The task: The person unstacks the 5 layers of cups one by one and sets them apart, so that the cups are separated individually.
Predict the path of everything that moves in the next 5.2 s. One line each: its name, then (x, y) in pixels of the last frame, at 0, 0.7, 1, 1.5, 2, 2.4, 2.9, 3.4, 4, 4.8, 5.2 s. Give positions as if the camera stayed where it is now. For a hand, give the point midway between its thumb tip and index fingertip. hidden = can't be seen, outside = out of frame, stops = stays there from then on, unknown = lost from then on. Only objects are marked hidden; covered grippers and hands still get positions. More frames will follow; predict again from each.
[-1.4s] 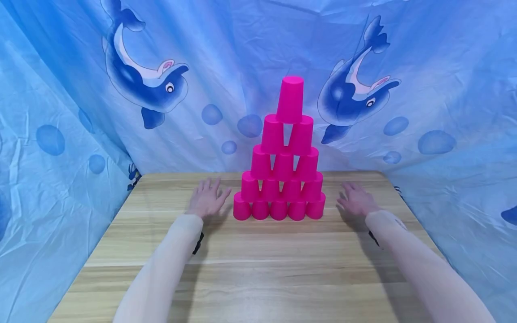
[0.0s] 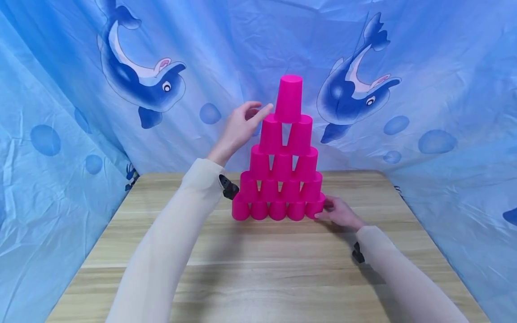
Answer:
pink plastic cup: (289, 99) (289, 98) (289, 97) (291, 95) (270, 99) (241, 104) (220, 131) (190, 163) (152, 195) (126, 207) (124, 205)
left hand: (262, 106) (283, 95) (286, 94) (289, 94) (268, 101) (240, 104) (217, 131) (185, 163) (144, 194) (115, 210) (116, 210)

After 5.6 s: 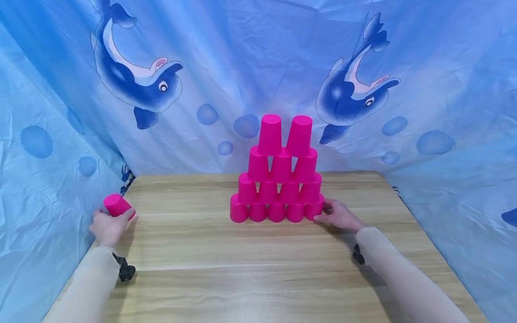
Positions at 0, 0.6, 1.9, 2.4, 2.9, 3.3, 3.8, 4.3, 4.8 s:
pink plastic cup: (271, 135) (271, 135) (270, 133) (267, 129) (229, 123) (202, 144) (183, 166) (169, 182) (156, 198)
left hand: (106, 211) (139, 170) (266, 132) (262, 127) (223, 121) (195, 142) (174, 165) (159, 181) (144, 198)

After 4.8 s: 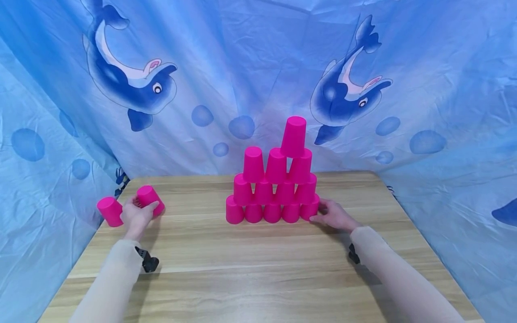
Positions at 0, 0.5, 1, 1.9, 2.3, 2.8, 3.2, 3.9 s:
pink plastic cup: (150, 200) (144, 206) (139, 206) stops
left hand: (138, 201) (132, 206) (127, 208) (127, 201) (136, 172) (202, 139) (246, 125) (287, 131)

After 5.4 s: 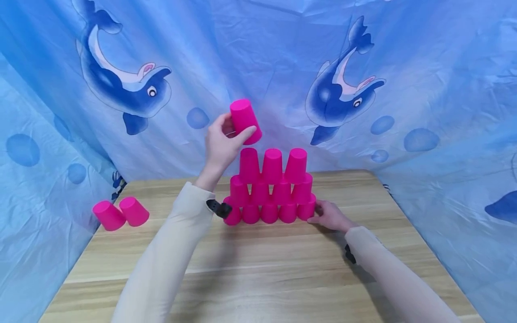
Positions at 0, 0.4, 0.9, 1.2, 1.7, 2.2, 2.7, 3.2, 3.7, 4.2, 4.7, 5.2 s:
pink plastic cup: (246, 121) (212, 136) (187, 167) (173, 188) (160, 205) (155, 206) stops
left hand: (242, 121) (208, 135) (181, 166) (165, 188) (152, 206) (145, 208) (145, 200) (148, 182) (198, 167) (238, 163) (244, 163) (242, 161)

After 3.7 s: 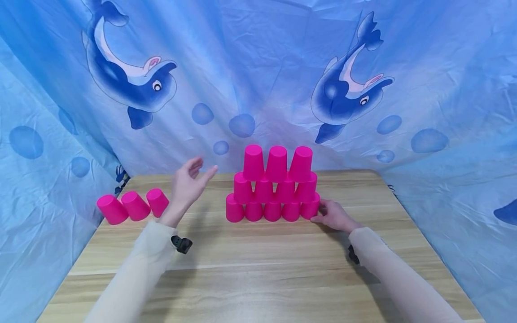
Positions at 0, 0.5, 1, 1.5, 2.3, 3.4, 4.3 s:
pink plastic cup: (254, 162) (254, 162) (254, 161) (253, 160) (210, 160) (175, 200) (178, 201)
left hand: (203, 163) (243, 160) (248, 160) (247, 158) (203, 158) (166, 199) (170, 202)

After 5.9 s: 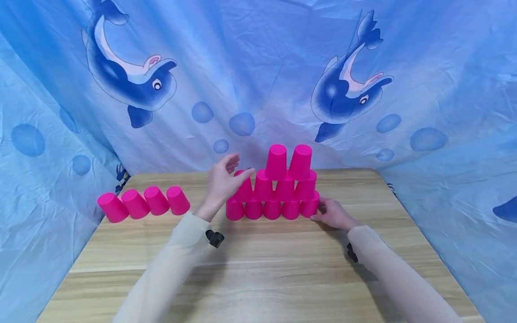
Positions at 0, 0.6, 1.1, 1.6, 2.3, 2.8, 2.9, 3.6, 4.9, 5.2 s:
pink plastic cup: (276, 161) (276, 161) (277, 160) (264, 156) (217, 158) (204, 182) (202, 185) (200, 197) (200, 201) (200, 201)
left hand: (241, 161) (267, 160) (273, 160) (260, 155) (212, 157) (197, 181) (195, 184) (192, 196) (200, 165) (231, 153)

